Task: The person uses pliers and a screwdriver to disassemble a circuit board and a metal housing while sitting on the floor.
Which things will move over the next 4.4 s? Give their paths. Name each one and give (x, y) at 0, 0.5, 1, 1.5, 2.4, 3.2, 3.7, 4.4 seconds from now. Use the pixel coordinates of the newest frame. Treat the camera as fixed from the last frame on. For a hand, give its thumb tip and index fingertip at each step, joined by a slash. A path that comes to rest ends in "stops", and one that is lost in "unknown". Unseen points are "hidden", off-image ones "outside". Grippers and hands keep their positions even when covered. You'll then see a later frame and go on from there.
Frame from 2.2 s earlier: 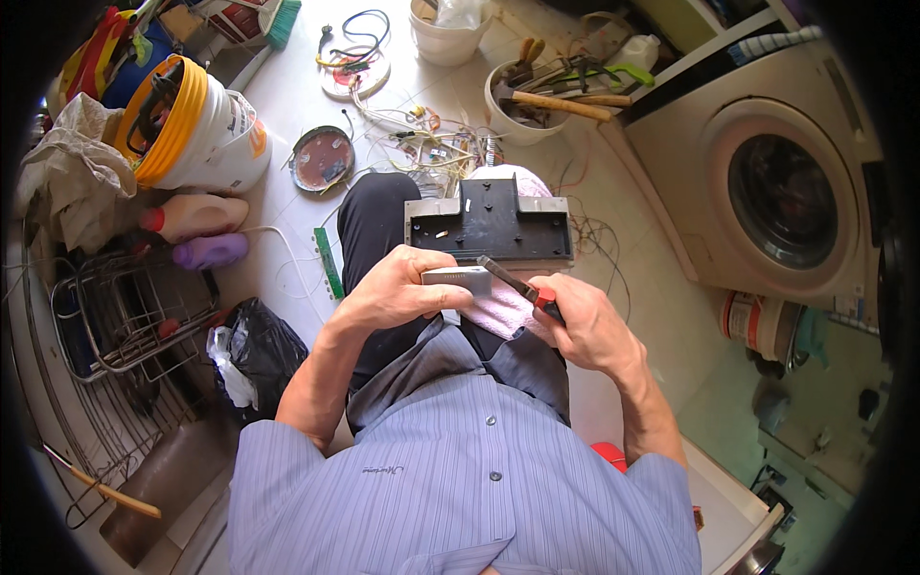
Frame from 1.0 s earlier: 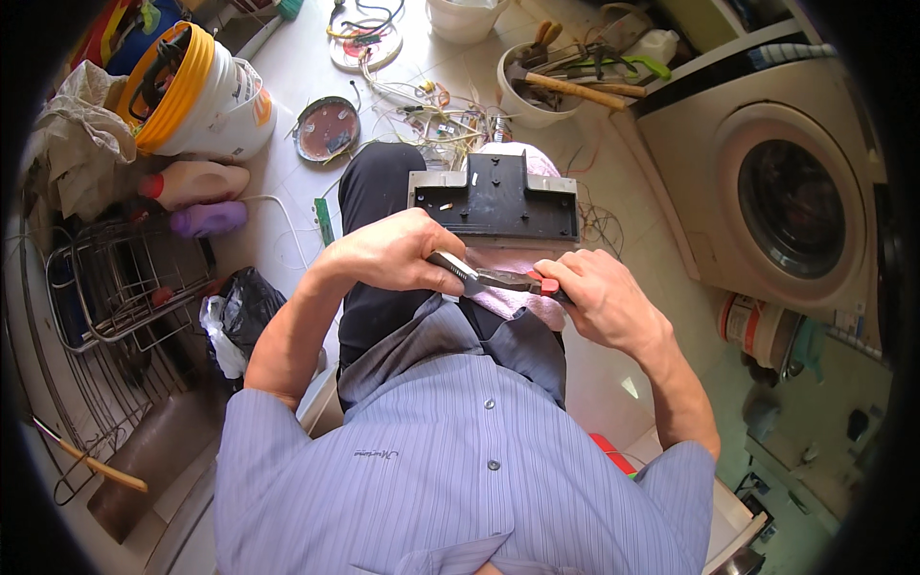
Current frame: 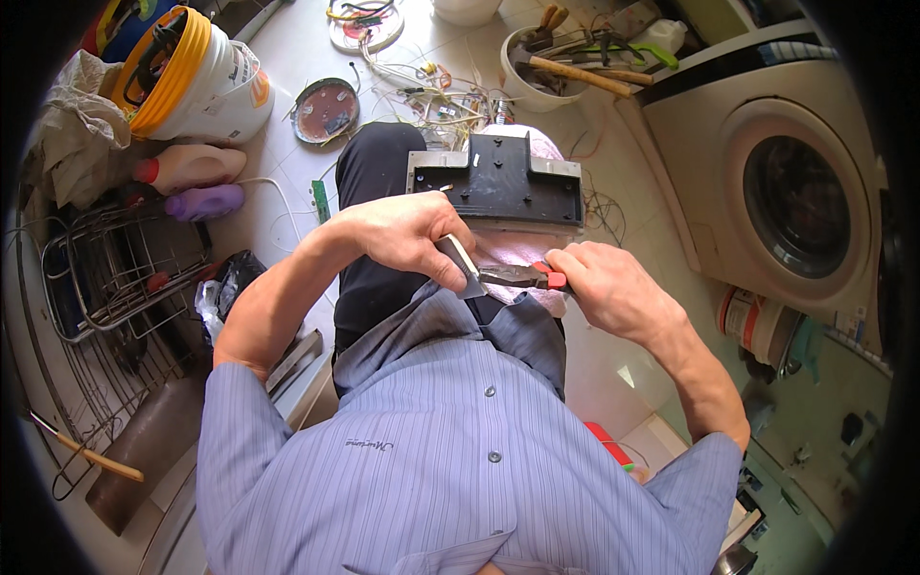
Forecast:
red and black combination pliers: (545, 277) (553, 265) (548, 274) (549, 268) (534, 224) (577, 236) (551, 265) (555, 268)
small silver metal module: (461, 266) (457, 241) (451, 243) (466, 237) (495, 263) (468, 215) stops
left hand: (464, 295)/(436, 274) (457, 266)/(423, 254) (455, 262)/(417, 255) (453, 232)/(484, 254) (483, 251)/(505, 298) (463, 209)/(484, 247) (473, 215)/(517, 217) (471, 216)/(503, 217)
right hand: (568, 282)/(562, 266) (550, 293)/(555, 275) (549, 296)/(547, 261) (538, 300)/(538, 276) (512, 257)/(515, 255) (564, 259)/(552, 262) (555, 292)/(553, 263) (551, 301)/(553, 281)

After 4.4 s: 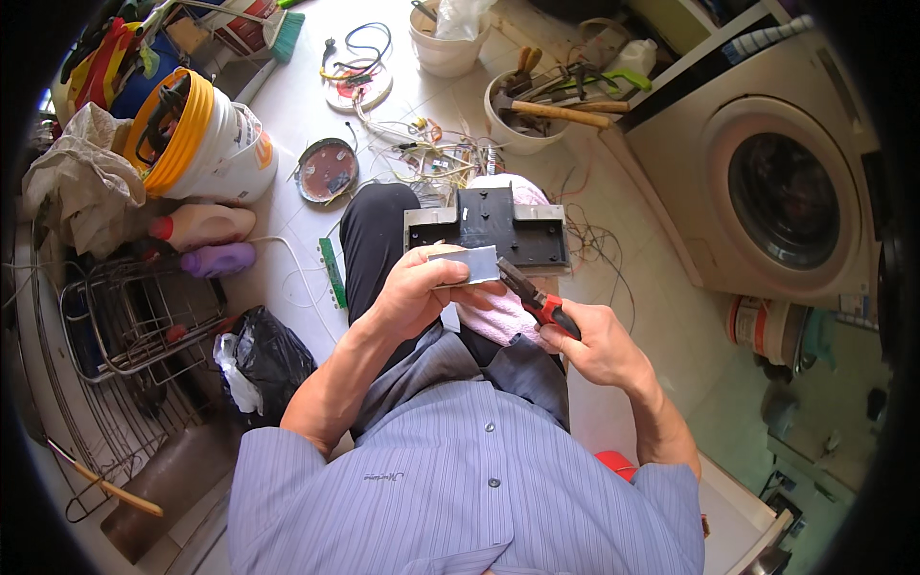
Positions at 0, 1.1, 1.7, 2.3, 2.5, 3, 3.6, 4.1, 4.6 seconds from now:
red and black combination pliers: (545, 306) (552, 304) (551, 292) (533, 306) (533, 309) (621, 284) (575, 311) (548, 332) (542, 326)
small silver metal module: (466, 266) (470, 265) (467, 268) (458, 273) (459, 274) (618, 204) (592, 274) stops
black and grey metal housing: (486, 231) (486, 231) (486, 231) (486, 231) (486, 231) (514, 239) (489, 252) (489, 250) (479, 249)
left hand: (460, 267)/(490, 265) (465, 277)/(480, 266) (462, 274)/(471, 267) (460, 270)/(464, 269) (458, 270)/(462, 269) (436, 269)/(432, 216) (416, 301)/(433, 238) (407, 301)/(427, 220) (400, 297)/(418, 212)
right hand: (544, 337)/(545, 318) (555, 326)/(551, 296) (562, 313)/(557, 280) (541, 327)/(536, 300) (537, 330)/(535, 302) (608, 300)/(610, 291) (569, 314)/(568, 315) (542, 335)/(543, 340) (542, 330)/(553, 332)

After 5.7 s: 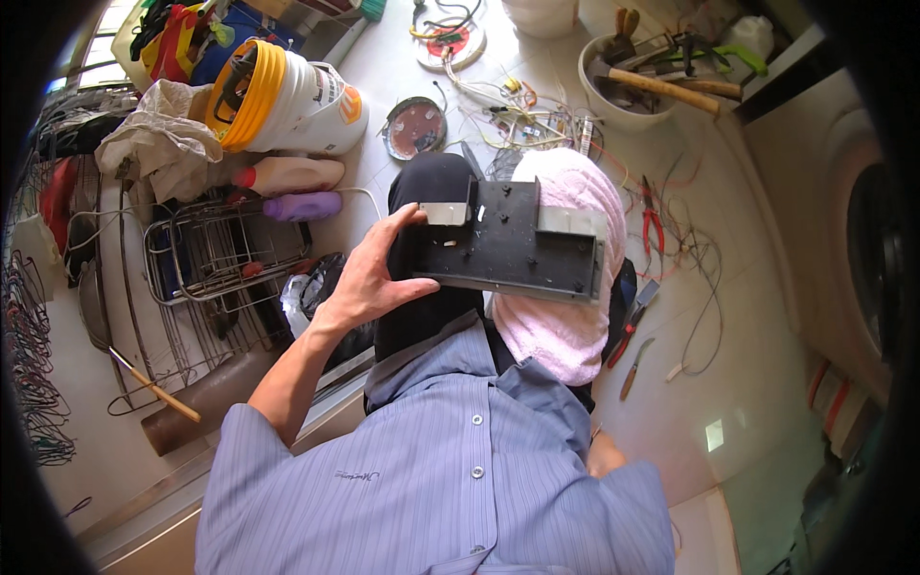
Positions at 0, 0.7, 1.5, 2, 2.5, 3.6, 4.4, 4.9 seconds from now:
black and grey metal housing: (503, 247) (510, 247) (534, 246) (531, 248) (522, 247) (534, 245) (529, 251) (523, 245)
red-handled screwdriver: hidden (719, 365) (659, 243) (650, 237) (642, 233) (630, 235) (628, 233) (634, 224)
left hand: (432, 286)/(415, 201) (443, 282)/(420, 224) (436, 287)/(424, 266) (430, 294)/(413, 282) (443, 300)/(420, 251) (514, 253)/(513, 195) (484, 299)/(480, 212) (480, 278)/(497, 240)
right hand: (592, 337)/(594, 343) (669, 371)/(664, 367) (639, 268)/(641, 261) (638, 261)/(636, 261) (624, 258)/(625, 257) (611, 261)/(612, 261) (618, 261)/(600, 261) (626, 249)/(614, 265)

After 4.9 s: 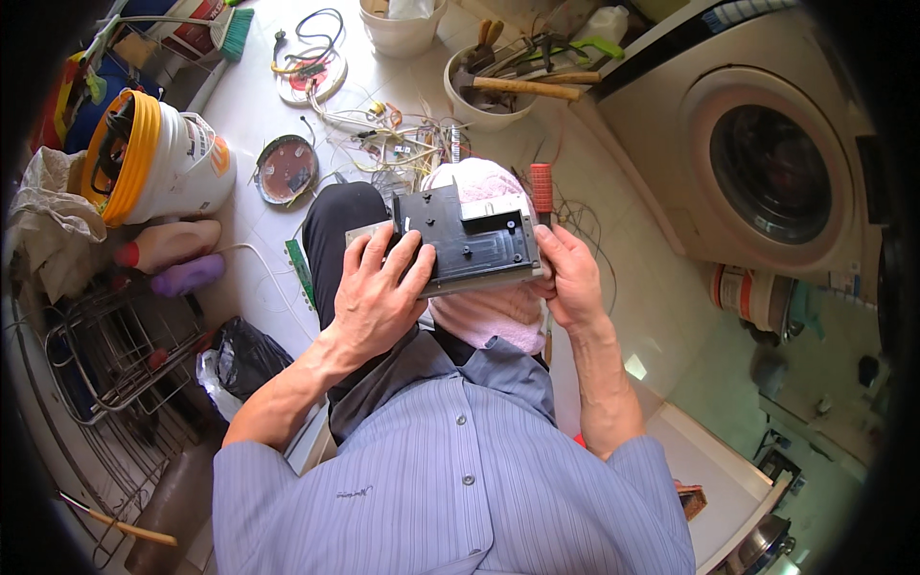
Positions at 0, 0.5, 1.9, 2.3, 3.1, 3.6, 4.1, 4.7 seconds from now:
black and grey metal housing: (448, 247) (452, 215) (431, 258) (432, 260) (420, 262) stops
red-handled screwdriver: (543, 206) (610, 191) (591, 230) (582, 236) (573, 236) (559, 239) (560, 228) (543, 224)
left hand: (417, 288)/(430, 248) (424, 279)/(434, 230) (409, 247)/(405, 230) (402, 236)/(399, 211) (489, 280)/(506, 235) stops
right hand: (541, 227)/(534, 242) (611, 213)/(588, 195) (579, 222)/(634, 177) (562, 233)/(616, 198) (554, 239)/(611, 211) (536, 240)/(572, 216) (544, 221)/(586, 202) (536, 203)/(566, 209)

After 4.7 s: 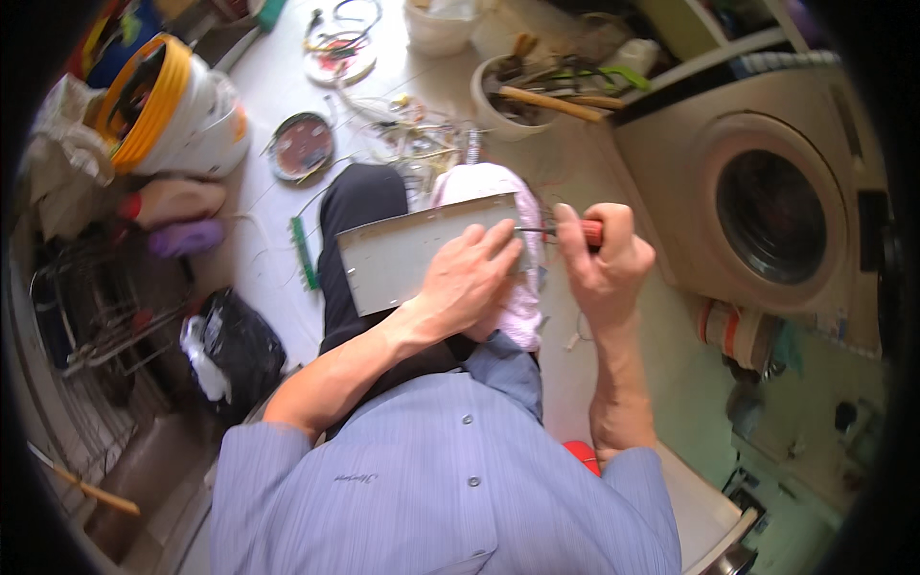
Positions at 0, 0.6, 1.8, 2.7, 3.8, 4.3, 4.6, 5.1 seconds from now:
black and grey metal housing: (431, 256) (434, 256) (433, 251) (429, 250) (442, 244) (431, 258) (434, 275) (440, 285)
red-handled screwdriver: (565, 231) (551, 228) (564, 214) (559, 220) (520, 337) (520, 256) hidden hidden
left hand: (498, 279)/(516, 241) (502, 273)/(514, 242) (501, 275)/(512, 244) (494, 271)/(507, 243) (474, 270)/(500, 225) (484, 292)/(508, 248) (506, 298)/(527, 258) (516, 291)/(529, 266)
right hand: (561, 211)/(588, 221) (567, 205)/(581, 213) (577, 187)/(591, 186) (562, 210)/(578, 205) (513, 337)/(512, 337) (518, 270)/(522, 265) (499, 265)/(502, 261) (512, 273)/(513, 269)

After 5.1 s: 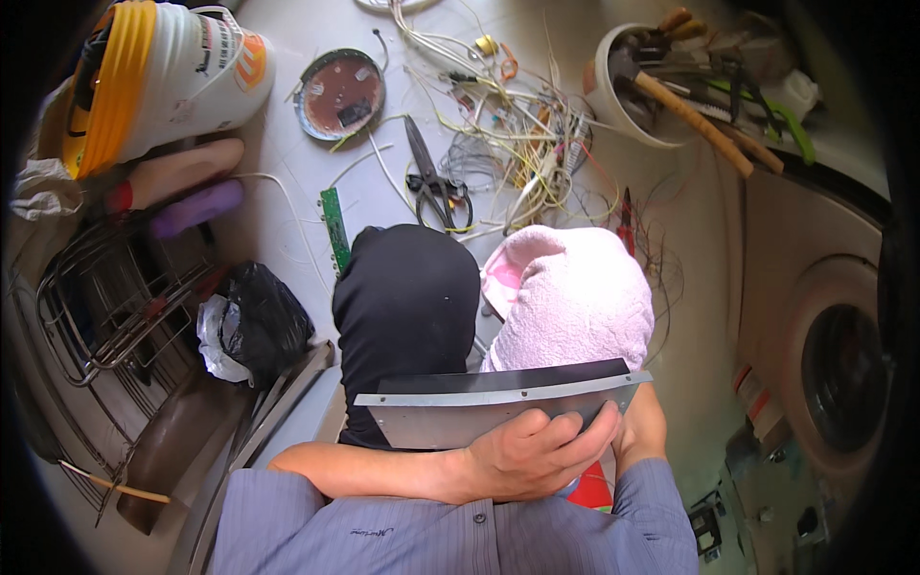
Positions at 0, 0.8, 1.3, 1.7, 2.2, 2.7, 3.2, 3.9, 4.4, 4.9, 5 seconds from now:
black and grey metal housing: (496, 407) (575, 444) (587, 445) (546, 437) (514, 441) (544, 459) (548, 427) (498, 429) (495, 410) stops
red-handled screwdriver: hidden (574, 267) (571, 271) (553, 247) (556, 254) (556, 254) hidden hidden hidden hidden hidden
long black-handled screwdriver: (513, 397) (513, 397) (513, 397) (513, 397) (513, 397) (511, 399) (610, 398) outside outside outside outside
left hand: (578, 447)/(605, 423) (614, 513)/(639, 484) (618, 510)/(653, 490) (563, 486)/(610, 484) (481, 469)/(540, 460) (507, 470)/(565, 466) (538, 446)/(610, 436) (577, 436)/(595, 439) (597, 412)/(613, 410) (599, 410)/(620, 404) (599, 412)/(621, 404)
right hand: (580, 287)/(583, 280) (585, 276)/(588, 270) (569, 280)/(570, 275) (546, 252)/(546, 254) (603, 299)/(600, 294) (493, 377)/(501, 370) (610, 365)/(624, 356) (674, 573)/outside (643, 546)/(665, 563) (647, 545)/outside (648, 548)/outside

